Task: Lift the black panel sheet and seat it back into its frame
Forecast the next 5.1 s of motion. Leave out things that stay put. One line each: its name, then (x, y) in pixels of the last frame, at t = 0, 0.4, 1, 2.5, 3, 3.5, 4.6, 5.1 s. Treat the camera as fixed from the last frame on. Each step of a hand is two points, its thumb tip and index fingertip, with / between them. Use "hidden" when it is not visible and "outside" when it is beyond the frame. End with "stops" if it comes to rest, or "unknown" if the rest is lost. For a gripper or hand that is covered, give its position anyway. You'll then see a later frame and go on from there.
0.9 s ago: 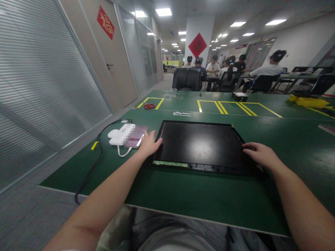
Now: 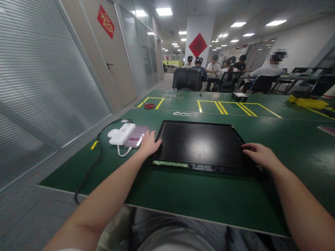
black panel sheet: (202, 143) (202, 143) (202, 142) (200, 137) (206, 129) (215, 132) (278, 133) (276, 135)
left hand: (160, 140)/(156, 132) (156, 142)/(162, 134) (158, 139)/(158, 130) (164, 138)/(164, 127) (158, 133)/(158, 120) (158, 129)/(163, 127) (166, 146)/(164, 137) (166, 147)/(164, 138)
right hand: (242, 150)/(241, 149) (243, 149)/(241, 149) (244, 149)/(242, 148) (243, 147)/(243, 144) (263, 136)/(257, 135) (276, 140)/(272, 131) (292, 143)/(298, 142) (284, 147)/(292, 147)

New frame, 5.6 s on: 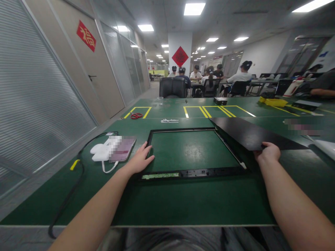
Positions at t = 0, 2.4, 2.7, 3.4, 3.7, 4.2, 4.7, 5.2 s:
black panel sheet: hidden (206, 144) (203, 144) (183, 141) (184, 142) (186, 143) (188, 145) (189, 146)
left hand: (156, 157)/(154, 149) (148, 147)/(151, 150) (152, 148)/(149, 149) (139, 139)/(138, 137) (142, 141)/(141, 138) (145, 141)/(143, 141) (150, 144)/(146, 145) (150, 146)/(147, 147)

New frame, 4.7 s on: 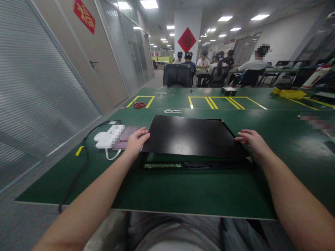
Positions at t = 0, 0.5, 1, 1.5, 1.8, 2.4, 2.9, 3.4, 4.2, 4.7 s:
left hand: (153, 134)/(149, 135) (153, 136)/(149, 136) (153, 141)/(150, 141) stops
right hand: (236, 133)/(240, 131) (233, 134)/(237, 133) (232, 136)/(235, 133) (232, 137)/(235, 134) (232, 137)/(235, 134) (232, 137)/(235, 134) (233, 137)/(235, 135) stops

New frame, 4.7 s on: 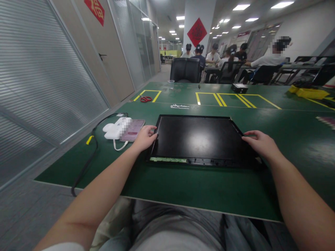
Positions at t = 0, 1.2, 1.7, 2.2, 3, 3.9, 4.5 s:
left hand: (156, 135)/(157, 129) (155, 136)/(155, 136) (157, 136)/(151, 139) (154, 136)/(151, 142) (153, 133)/(150, 137) (157, 130)/(153, 127) (161, 130)/(153, 122)
right hand: (242, 137)/(244, 136) (244, 138)/(244, 138) (243, 142)/(248, 144) (243, 142)/(247, 143) stops

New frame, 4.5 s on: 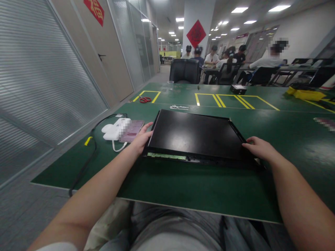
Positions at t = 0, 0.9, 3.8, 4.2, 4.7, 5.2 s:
black panel sheet: (198, 133) (196, 132) hidden hidden (244, 121) (209, 131)
left hand: (160, 131)/(153, 123) (160, 132)/(159, 124) (164, 142)/(164, 132) (163, 141)/(164, 132) (159, 128)/(158, 125) (156, 128)/(159, 124)

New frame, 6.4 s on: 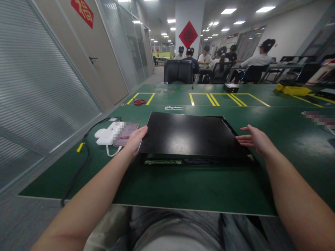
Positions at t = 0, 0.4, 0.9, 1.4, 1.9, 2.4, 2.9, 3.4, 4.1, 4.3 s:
left hand: (149, 128)/(152, 126) (153, 129)/(156, 128) (152, 127)/(156, 128) (154, 134)/(152, 129) stops

